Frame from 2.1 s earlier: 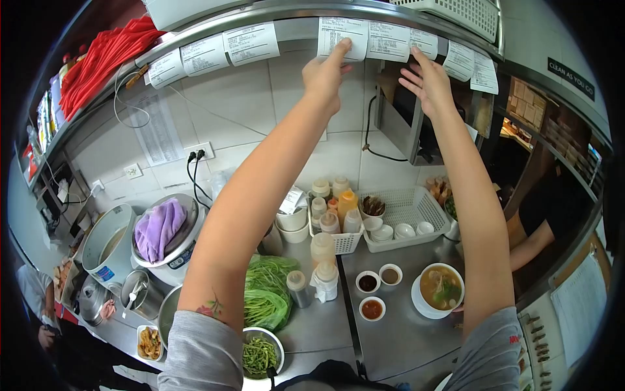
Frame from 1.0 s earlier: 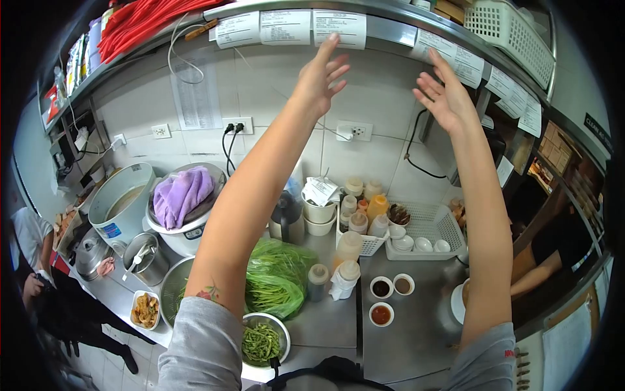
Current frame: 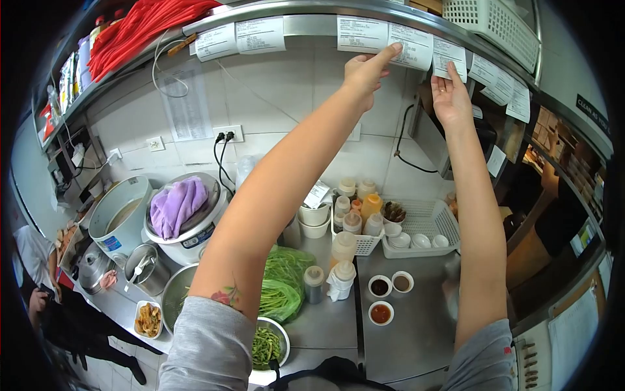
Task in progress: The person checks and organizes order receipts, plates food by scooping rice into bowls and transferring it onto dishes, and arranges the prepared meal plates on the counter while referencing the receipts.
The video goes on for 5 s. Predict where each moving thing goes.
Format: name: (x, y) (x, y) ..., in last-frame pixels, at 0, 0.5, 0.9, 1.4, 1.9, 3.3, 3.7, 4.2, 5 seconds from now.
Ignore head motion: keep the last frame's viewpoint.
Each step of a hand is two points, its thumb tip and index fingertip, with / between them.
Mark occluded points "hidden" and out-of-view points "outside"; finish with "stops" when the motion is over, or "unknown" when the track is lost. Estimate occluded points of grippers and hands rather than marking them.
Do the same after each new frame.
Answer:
white order receipt: (410, 47) (426, 53) stops
white order receipt: (362, 34) (362, 34) (362, 34) (380, 39) (411, 43) stops
white order receipt: (260, 35) (260, 35) (260, 35) (289, 36) (323, 31) (323, 31) (357, 36) (374, 35) (374, 35)
white order receipt: (216, 42) (216, 42) (216, 42) (216, 42) (216, 42) (283, 31) (297, 32) (322, 32) (326, 28)
white order receipt: hidden hidden hidden hidden hidden (245, 39) (265, 39) (269, 39) (256, 36)
left hand: (400, 52)/(379, 62) (422, 55)/(406, 55) (310, 63)/(306, 72) (297, 51)/(292, 59) (297, 43)/(291, 52) (250, 51)/(243, 54) (265, 54)/(254, 54) (272, 51)/(269, 48) (254, 42)/(255, 46)
right hand: (448, 63)/(447, 63) (461, 66)/(460, 65) (409, 90)/(400, 90) (365, 43)/(365, 50) (367, 48)/(363, 59) (288, 37)/(294, 45) (332, 41)/(337, 49) (309, 39)/(313, 46) (357, 106)/(362, 89)

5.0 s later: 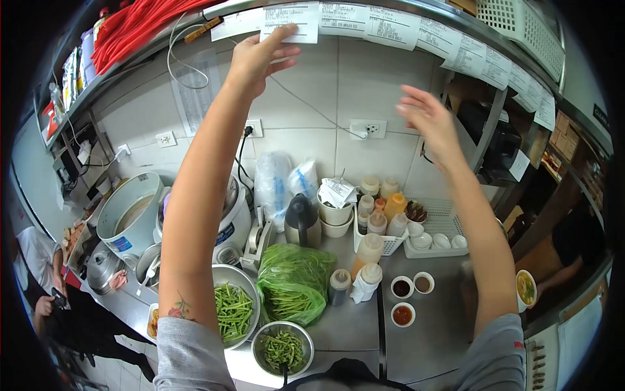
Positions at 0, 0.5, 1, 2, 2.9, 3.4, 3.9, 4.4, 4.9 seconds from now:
white order receipt: (290, 22) (343, 20) (343, 20) hidden hidden hidden hidden hidden hidden
white order receipt: hidden (503, 115) (500, 150) (152, 370) outside outside hidden hidden hidden
left hand: (292, 28)/(288, 34) (328, 99)/(334, 104) (460, 204)/(448, 192) outside/(142, 377) unknown
right hand: (402, 107)/(405, 89) (511, 122)/(515, 115) (509, 153)/(510, 150) (255, 11)/(258, 11) unknown

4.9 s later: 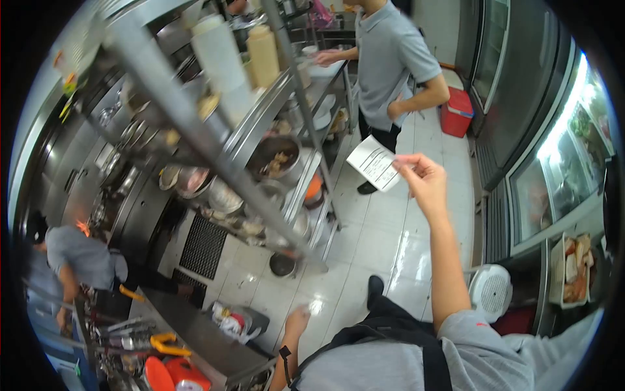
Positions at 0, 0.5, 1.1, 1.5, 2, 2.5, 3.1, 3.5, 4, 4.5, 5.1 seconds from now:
white order receipt: (375, 162) (326, 55) outside outside hidden hidden hidden hidden hidden hidden hidden
left hand: (309, 314)/(305, 307) (311, 262)/(308, 261) (315, 217)/(312, 217) (330, 219)/(325, 218) (350, 238)/(343, 233) (364, 316)/(357, 318) unknown
right hand: (398, 165)/(398, 162) (339, 56)/(341, 58) outside/(268, 3) outside (338, 22)/(339, 28) (407, 264)/(393, 263) unknown

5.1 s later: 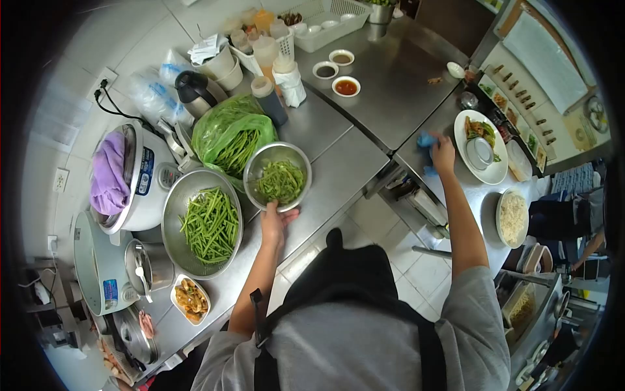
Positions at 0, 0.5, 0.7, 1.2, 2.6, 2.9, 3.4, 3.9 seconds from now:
blue cloth: (427, 149) (381, 215) (460, 179) (480, 197) (485, 178) (494, 170) stops
white plate of stir-fry: (480, 147) (480, 147) (480, 147) (482, 148) (461, 142) stops
small metal rice mold bowl: (479, 153) (479, 153) (479, 153) (481, 151) (462, 147) stops
left hand: (274, 199)/(282, 198) (301, 209)/(311, 208) (414, 195)/(413, 187) (484, 159)/(486, 154) (467, 157)/(468, 150) stops
right hand: (431, 144)/(429, 133) (383, 223)/(380, 220) (457, 194)/(453, 186) (497, 198)/(497, 191) (489, 158)/(493, 159) (504, 154)/(507, 154) (475, 147)/(475, 149) (452, 86)/(449, 77)

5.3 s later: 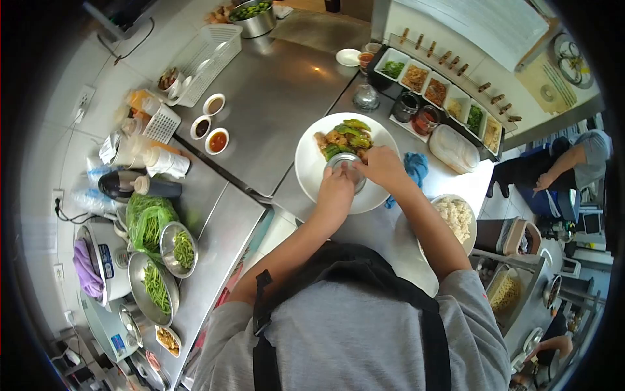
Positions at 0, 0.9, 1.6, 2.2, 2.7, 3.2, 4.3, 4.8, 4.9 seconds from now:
small metal rice mold bowl: (345, 171) (337, 162) (290, 175) (247, 212) (121, 321) (131, 325) stops
left hand: (346, 192)/(347, 170) (340, 191)/(336, 177) (281, 180)/(279, 175) (214, 229)/(235, 212) (117, 334)/(122, 323) (124, 330)/(122, 326) (141, 328)/(140, 329) (137, 319)/(136, 321) (133, 323)/(129, 325)
right hand: (361, 163)/(371, 163) (354, 160)/(366, 160) (334, 215)/(339, 204) (364, 157)/(367, 142) (359, 174)/(365, 156) (261, 163)/(265, 142) (215, 117)/(223, 96) (198, 126)/(211, 107) (199, 133)/(212, 115)

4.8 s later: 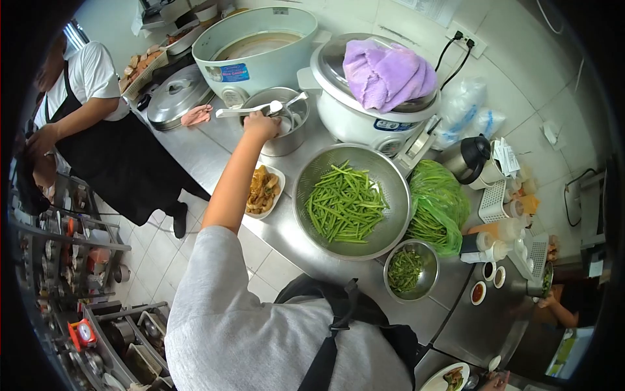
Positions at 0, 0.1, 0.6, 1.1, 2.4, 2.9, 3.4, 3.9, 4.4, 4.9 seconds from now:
white rice paddle: (249, 110) (250, 111) (234, 109) (247, 117) stops
purple towel: (388, 73) (388, 73) (388, 73) (388, 73) (388, 73) (388, 73) (400, 70) (407, 71) (430, 97) (430, 97)
left hand: (281, 128)/(274, 121) (277, 123)/(270, 109) (273, 112)/(271, 92) (260, 121)/(265, 109) (261, 112)/(261, 101) (290, 98)/(278, 85) (413, 81)/(407, 63) (414, 67)/(398, 64) (493, 121)/(489, 113) (590, 287)/(590, 280)
right hand: (510, 373)/(513, 377) (507, 372)/(509, 377) (500, 372)/(500, 376) (496, 366)/(499, 368) (478, 355)/(482, 350) (480, 359)/(484, 356) (480, 353)/(486, 349) (443, 338)/(449, 332) (417, 372)/(415, 370) outside

